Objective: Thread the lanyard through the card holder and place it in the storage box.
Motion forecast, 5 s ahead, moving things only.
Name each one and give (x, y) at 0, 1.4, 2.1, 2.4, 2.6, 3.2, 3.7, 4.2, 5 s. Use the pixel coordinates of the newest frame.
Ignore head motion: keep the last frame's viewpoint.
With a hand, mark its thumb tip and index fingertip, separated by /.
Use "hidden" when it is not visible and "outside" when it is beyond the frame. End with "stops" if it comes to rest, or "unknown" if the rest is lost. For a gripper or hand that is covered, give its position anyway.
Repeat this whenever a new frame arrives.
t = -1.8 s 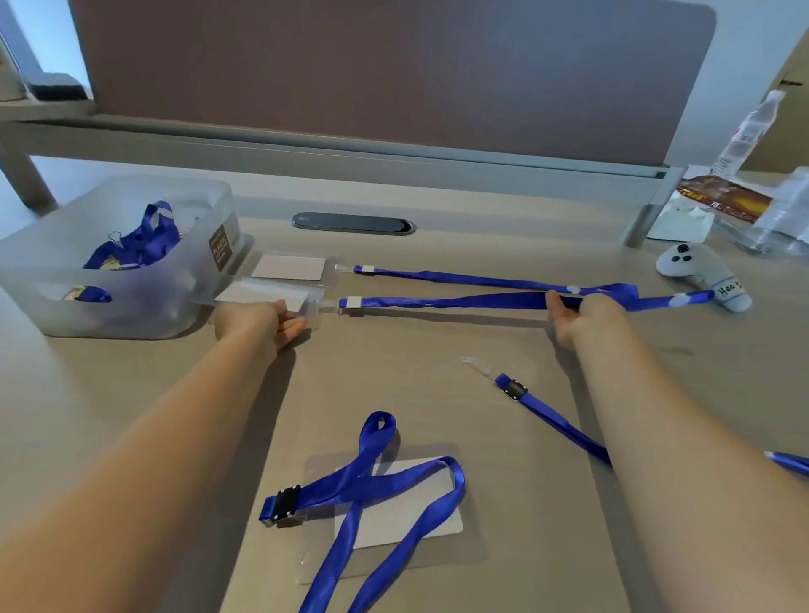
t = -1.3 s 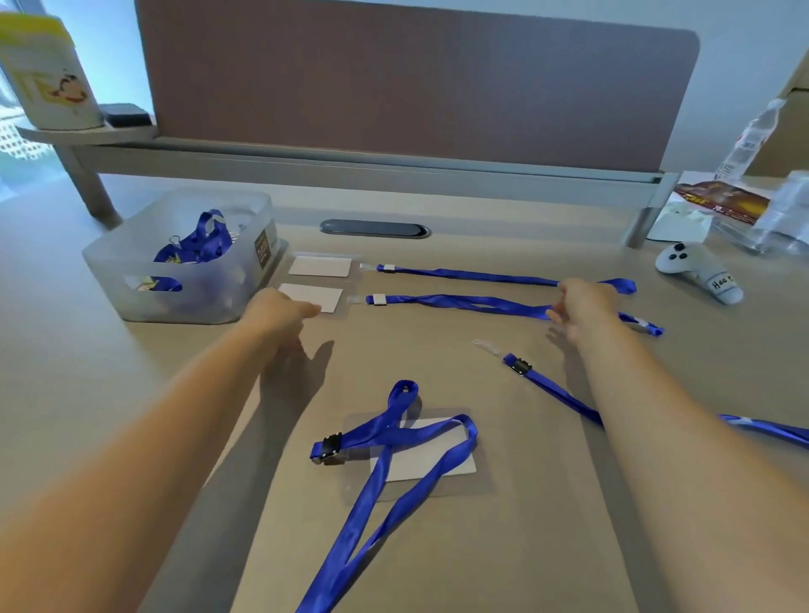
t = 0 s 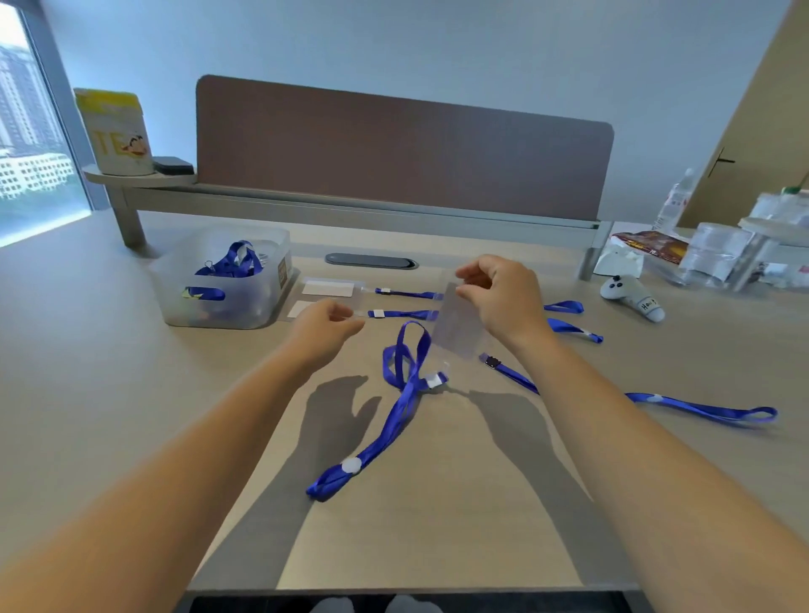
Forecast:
clear card holder with white card: (458, 320) (330, 301) (358, 340) (368, 350) (372, 336) (374, 346) (358, 347) (364, 330) (362, 332)
blue lanyard with round white button: (398, 411) (404, 456) (388, 450) (374, 441) (377, 441) (380, 447) (398, 446) (401, 443) (377, 439)
left hand: (361, 312)/(350, 302) (319, 304)/(319, 310) (312, 324)/(280, 326) (348, 286)/(353, 282) (369, 298)/(372, 286) (354, 317)/(356, 299) (348, 343)/(350, 322) (355, 318)/(353, 301) (348, 250)/(357, 257)
right hand: (459, 278)/(455, 268) (404, 316)/(398, 323) (395, 298)/(381, 287) (380, 294)/(371, 296) (383, 299)/(379, 292) (387, 287)/(382, 271) (373, 302)/(369, 313) (374, 280)/(369, 298) (362, 260)/(356, 273)

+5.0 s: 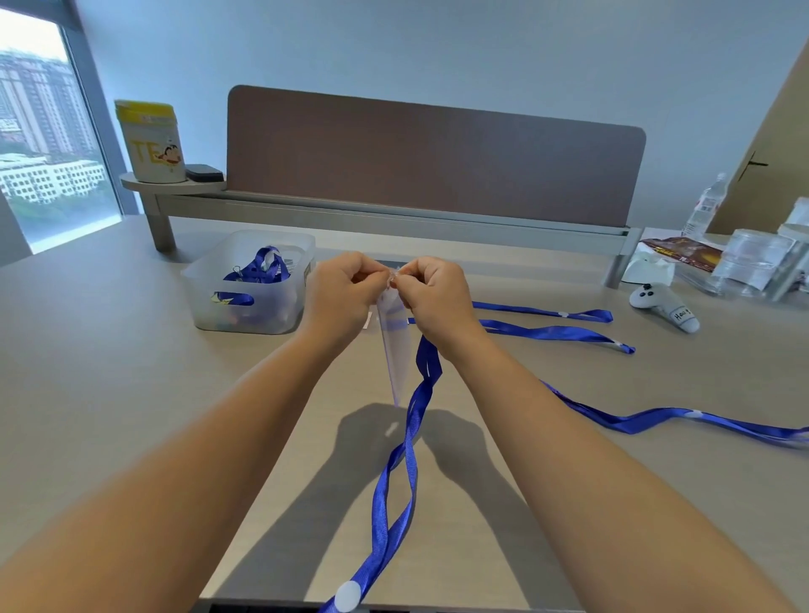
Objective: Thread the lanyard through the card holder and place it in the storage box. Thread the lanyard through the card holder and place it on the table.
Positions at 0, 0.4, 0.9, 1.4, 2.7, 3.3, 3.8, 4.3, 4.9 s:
clear card holder with white card: (394, 341) (388, 332) (369, 305) (335, 265) (229, 301) (158, 278) (153, 277) (252, 269) (399, 338)
blue lanyard with round white button: (404, 449) (401, 446) (415, 442) (394, 392) (393, 373) (271, 218) (260, 265) hidden hidden
left hand: (380, 258)/(388, 265) (376, 256)/(385, 256) (360, 268)/(369, 256) (321, 263)/(325, 248) (237, 300)/(239, 287) (140, 244)/(149, 236) (136, 240)/(143, 232) (252, 262)/(259, 248) (401, 329)/(412, 319)
right hand: (394, 268)/(388, 282) (393, 265)/(383, 281) (396, 270)/(390, 284) (430, 235)/(418, 218) (365, 358)/(367, 354) (278, 178)/(286, 179) (279, 262)/(277, 258) (385, 285)/(374, 284) (509, 373)/(527, 387)

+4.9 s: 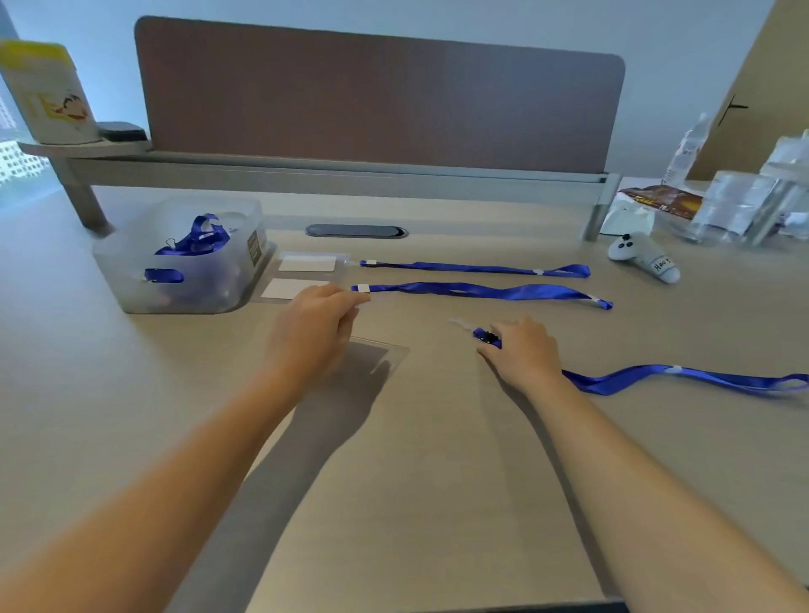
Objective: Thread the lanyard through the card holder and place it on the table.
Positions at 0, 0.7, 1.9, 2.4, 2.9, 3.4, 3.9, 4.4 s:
clear card holder with white card: (348, 310) (385, 300) (374, 312) (322, 251) (363, 307) (367, 305) (358, 284) (287, 226)
blue lanyard: (632, 375) (610, 392) (480, 416) (475, 425) (466, 418) (461, 406) (463, 411) (480, 382)
left hand: (348, 299)/(362, 287) (370, 282)/(377, 266) (365, 267)/(365, 237) (340, 323)/(361, 285) (376, 271)/(378, 258) (367, 253)/(366, 263) (330, 264)/(342, 342) (304, 235)/(309, 241)
right hand: (478, 339)/(497, 354) (454, 301)/(441, 312) (393, 267)/(391, 264) (380, 266)/(378, 293) (375, 271)/(365, 286) (363, 262)/(358, 274) (370, 265)/(368, 270) (412, 297)/(416, 277)

